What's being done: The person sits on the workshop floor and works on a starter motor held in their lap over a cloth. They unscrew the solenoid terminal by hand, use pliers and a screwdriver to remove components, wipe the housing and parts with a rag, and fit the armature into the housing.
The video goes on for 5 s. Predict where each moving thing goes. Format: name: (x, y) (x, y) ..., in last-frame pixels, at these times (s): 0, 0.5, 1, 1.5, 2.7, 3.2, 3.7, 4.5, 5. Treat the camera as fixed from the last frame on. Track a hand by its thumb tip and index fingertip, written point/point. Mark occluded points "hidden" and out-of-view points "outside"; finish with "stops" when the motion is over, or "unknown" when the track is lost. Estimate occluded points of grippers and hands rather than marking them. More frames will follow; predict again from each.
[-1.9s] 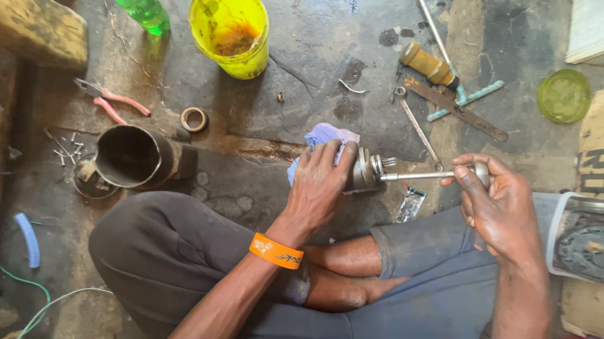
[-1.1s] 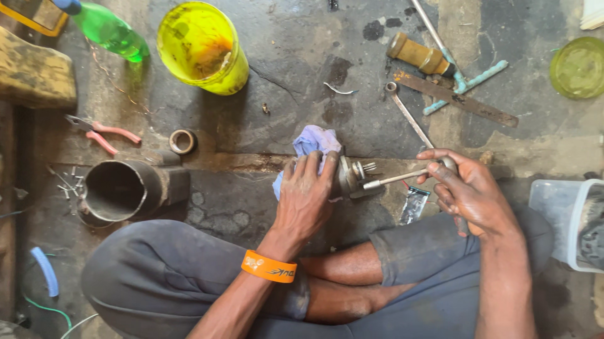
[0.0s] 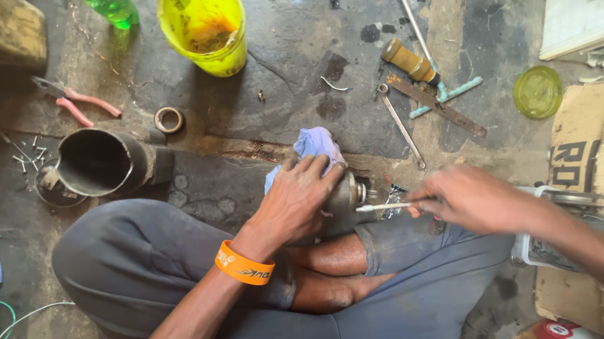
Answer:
cylindrical metal starter motor: (342, 193) (353, 203) (343, 206) (342, 213) (339, 214) (338, 217) (334, 213) (331, 213) (330, 208)
light blue-purple rag: (314, 146) (326, 155) (328, 160) (331, 164) stops
ratchet wrench with socket extension: (408, 204) (405, 229) (389, 224) (384, 236) (382, 237) (382, 243) (378, 234) (376, 233) (375, 229)
round metal end cap: (358, 192) (365, 203) (354, 207) (351, 213) (348, 215) (348, 216) (344, 212) (341, 213) (339, 208)
left hand: (321, 215)/(338, 169) (328, 224)/(345, 182) (319, 221)/(334, 183) (317, 226)/(327, 203) (313, 224)/(325, 200) (314, 227)/(326, 202) (308, 223)/(321, 198) (305, 224)/(320, 194) (304, 221)/(318, 192)
right hand: (417, 208)/(405, 201) (406, 242)/(395, 233) (413, 238)/(390, 221) (395, 243)/(382, 234) (392, 246)/(388, 234) (385, 253)/(378, 246) (386, 242)/(374, 230) (380, 243)/(374, 230) (381, 237)/(371, 227)

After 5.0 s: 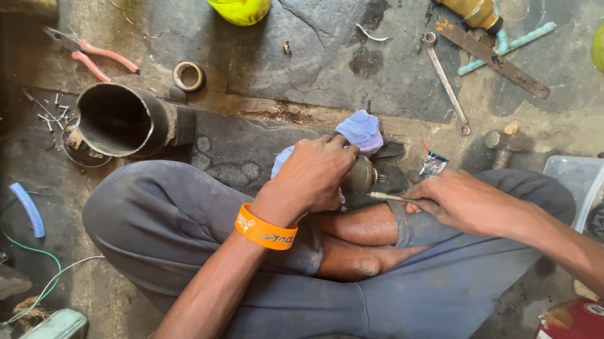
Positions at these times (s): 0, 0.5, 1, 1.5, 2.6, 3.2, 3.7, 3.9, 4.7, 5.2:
cylindrical metal starter motor: (359, 176) (357, 179) (361, 179) (360, 178) (358, 177) (355, 150) (357, 164) (354, 163) (358, 170) (360, 172)
ratchet wrench with socket extension: (406, 200) (405, 202) (405, 201) (404, 200) (392, 195) (396, 191) (400, 186) (398, 187) (403, 195) (405, 197)
round metal end cap: (369, 176) (368, 179) (373, 179) (371, 178) (370, 177) (369, 170) (369, 165) (366, 164) (370, 171) (373, 173)
left hand: (330, 188)/(347, 158) (330, 192)/(348, 159) (335, 191)/(350, 161) (332, 190)/(350, 159) (339, 196)/(354, 158) (351, 148)/(359, 134) (341, 184)/(351, 150) (335, 179)/(347, 149) (336, 187)/(351, 153) (336, 187)/(352, 154)
right hand: (412, 208)/(401, 197) (400, 212)/(401, 196) (410, 211)/(402, 195) (409, 211)/(402, 193) (407, 203)/(399, 195) (391, 161)/(392, 160) (406, 187)/(400, 180) (397, 196)/(396, 182) (406, 205)/(394, 195) (397, 206)/(396, 190)

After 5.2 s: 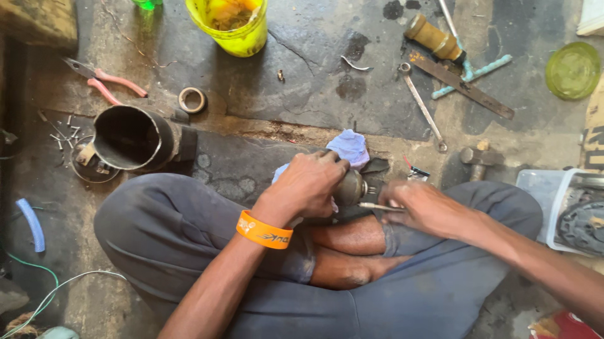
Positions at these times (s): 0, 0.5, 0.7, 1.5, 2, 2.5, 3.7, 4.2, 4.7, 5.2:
cylindrical metal starter motor: (349, 186) (339, 176) (314, 156) (315, 163) (333, 166) (321, 161) hidden hidden hidden (344, 144)
light blue-purple rag: (347, 150) (344, 146) (337, 137) (315, 125) (326, 124) (331, 184) (349, 84) (365, 135) (380, 182) (333, 110)
ratchet wrench with socket extension: (392, 209) (382, 199) (361, 194) (370, 167) stops
pink-handled pliers: (101, 79) (101, 79) (101, 79) (101, 79) (101, 79) (101, 79) (101, 79) (115, 69) (314, 46) (391, 164)
round metal end cap: (361, 187) (352, 178) (327, 153) (330, 157) (347, 159) (330, 148) hidden hidden hidden (350, 137)
left hand: (327, 201)/(341, 170) (326, 199)/(325, 164) (309, 180)/(303, 139) (313, 184)/(304, 147) (337, 188)/(323, 142) (336, 190)/(324, 163) (386, 110)/(363, 116) (368, 122)/(341, 122) (391, 138)/(354, 131) (335, 164)/(325, 135)
right hand: (385, 219)/(384, 204) (383, 206)/(384, 195) (362, 193)/(361, 180) (393, 133)/(394, 128) (363, 153)/(353, 146) (422, 154)/(415, 137) unknown

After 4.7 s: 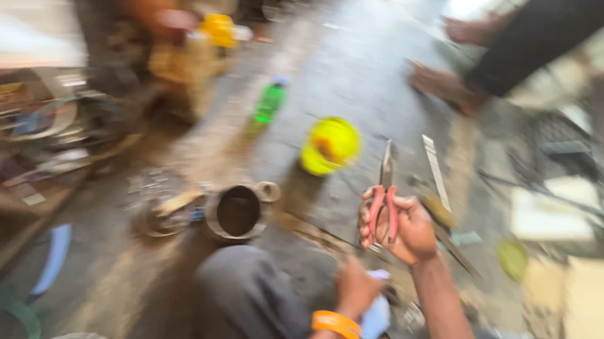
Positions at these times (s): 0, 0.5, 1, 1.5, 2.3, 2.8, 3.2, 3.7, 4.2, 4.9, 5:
cylindrical metal starter motor: hidden (353, 266) (347, 277) (349, 270) (371, 306) (362, 304) (358, 291) (359, 288) (359, 293) (362, 292) (370, 297)
light blue-purple rag: (376, 311) (352, 235) (342, 238) (346, 236) (372, 253) (371, 255) (365, 245) (365, 244) (370, 246) (377, 249) (382, 251)
pink-handled pliers: (384, 196) (387, 296) (370, 297) (392, 278) (393, 260) stops
round metal end cap: hidden (372, 263) (367, 273) (374, 268) (415, 301) (432, 292) (408, 260) (394, 233) stops
small metal washer: hidden hidden hidden hidden hidden hidden hidden hidden (371, 293) (401, 252) (392, 247)
left hand: (392, 273)/(358, 256) (343, 282)/(340, 253) (338, 292)/(334, 264) (342, 286)/(340, 254) (363, 327)/(375, 280) (354, 325)/(363, 275) (358, 314)/(358, 265) (358, 309)/(360, 264) (358, 314)/(364, 267) (363, 312)/(365, 268) (374, 319)/(376, 274)
right hand: (396, 199)/(367, 200) (386, 308)/(376, 298) (377, 309)/(373, 300) (386, 279)/(389, 271) (377, 334)/(379, 285) (418, 324)/(394, 280) (389, 270)/(391, 252) (390, 229)/(395, 221) (375, 310)/(368, 279) (396, 259)/(398, 242) (390, 256)/(393, 239)

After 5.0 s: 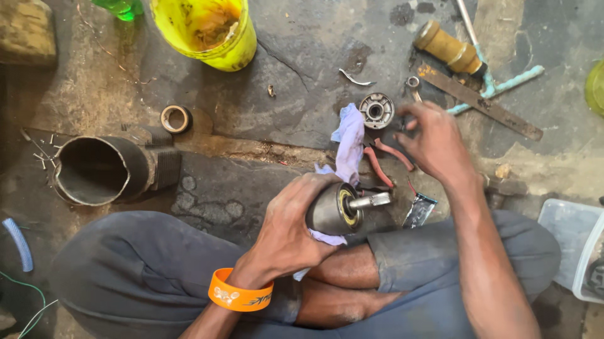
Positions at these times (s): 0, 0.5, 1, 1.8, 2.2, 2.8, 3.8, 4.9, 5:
cylindrical metal starter motor: (335, 209) (335, 206) (335, 210) (339, 216) (338, 223) (356, 299) (366, 315) (364, 217) (370, 208)
light blue-purple rag: (348, 146) (349, 143) (351, 148) (324, 264) (321, 291) (318, 325) outside (327, 265) (325, 255)
thin metal shim washer: hidden (349, 200) (353, 203) (405, 128) stops
left hand: (345, 231)/(338, 180) (343, 228)/(336, 179) (337, 235)/(333, 182) (343, 262)/(350, 199) (323, 280)/(357, 203) (327, 337)/(379, 270) outside/(393, 279) (342, 207)/(351, 200) (331, 207)/(350, 204)
right hand: (398, 135)/(401, 113) (363, 220)/(352, 189) (367, 219)/(360, 194) (408, 141)/(410, 125) (397, 221)/(387, 180) (351, 337)/(403, 257) outside/(376, 280) (388, 227)/(384, 201) (397, 211)/(385, 194)

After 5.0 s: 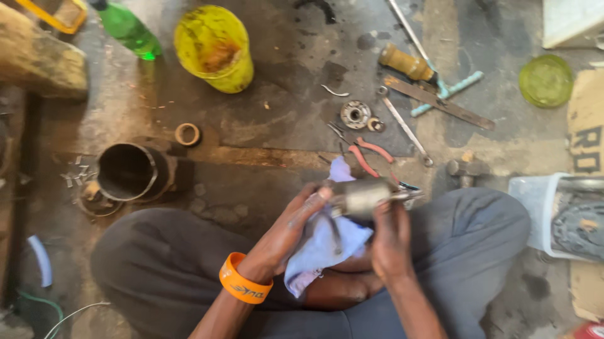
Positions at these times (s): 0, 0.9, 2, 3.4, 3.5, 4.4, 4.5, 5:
cylindrical metal starter motor: (361, 199) (376, 199) (381, 201) (347, 199) (348, 201) (306, 181) (303, 178) (307, 175)
light blue-purple rag: (326, 240) (334, 213) (334, 217) (327, 229) (335, 237) (289, 212) (286, 207) (294, 205)
pink-handled pliers: (359, 147) (359, 147) (359, 147) (359, 147) (359, 147) (359, 147) (357, 145) (380, 190)
left hand: (327, 194)/(343, 195) (333, 213)/(329, 192) (274, 200)/(314, 185) (318, 197)/(318, 180) (338, 199)/(324, 187) (264, 179)/(289, 175) (262, 178)/(285, 172) (273, 175)/(290, 169)
right hand: (386, 201)/(374, 190) (393, 203)/(387, 180) (409, 193)/(385, 185) (360, 199)/(363, 194) (359, 202)/(364, 195) (369, 163)/(385, 143) (364, 161)/(382, 140) (375, 200)/(370, 203)

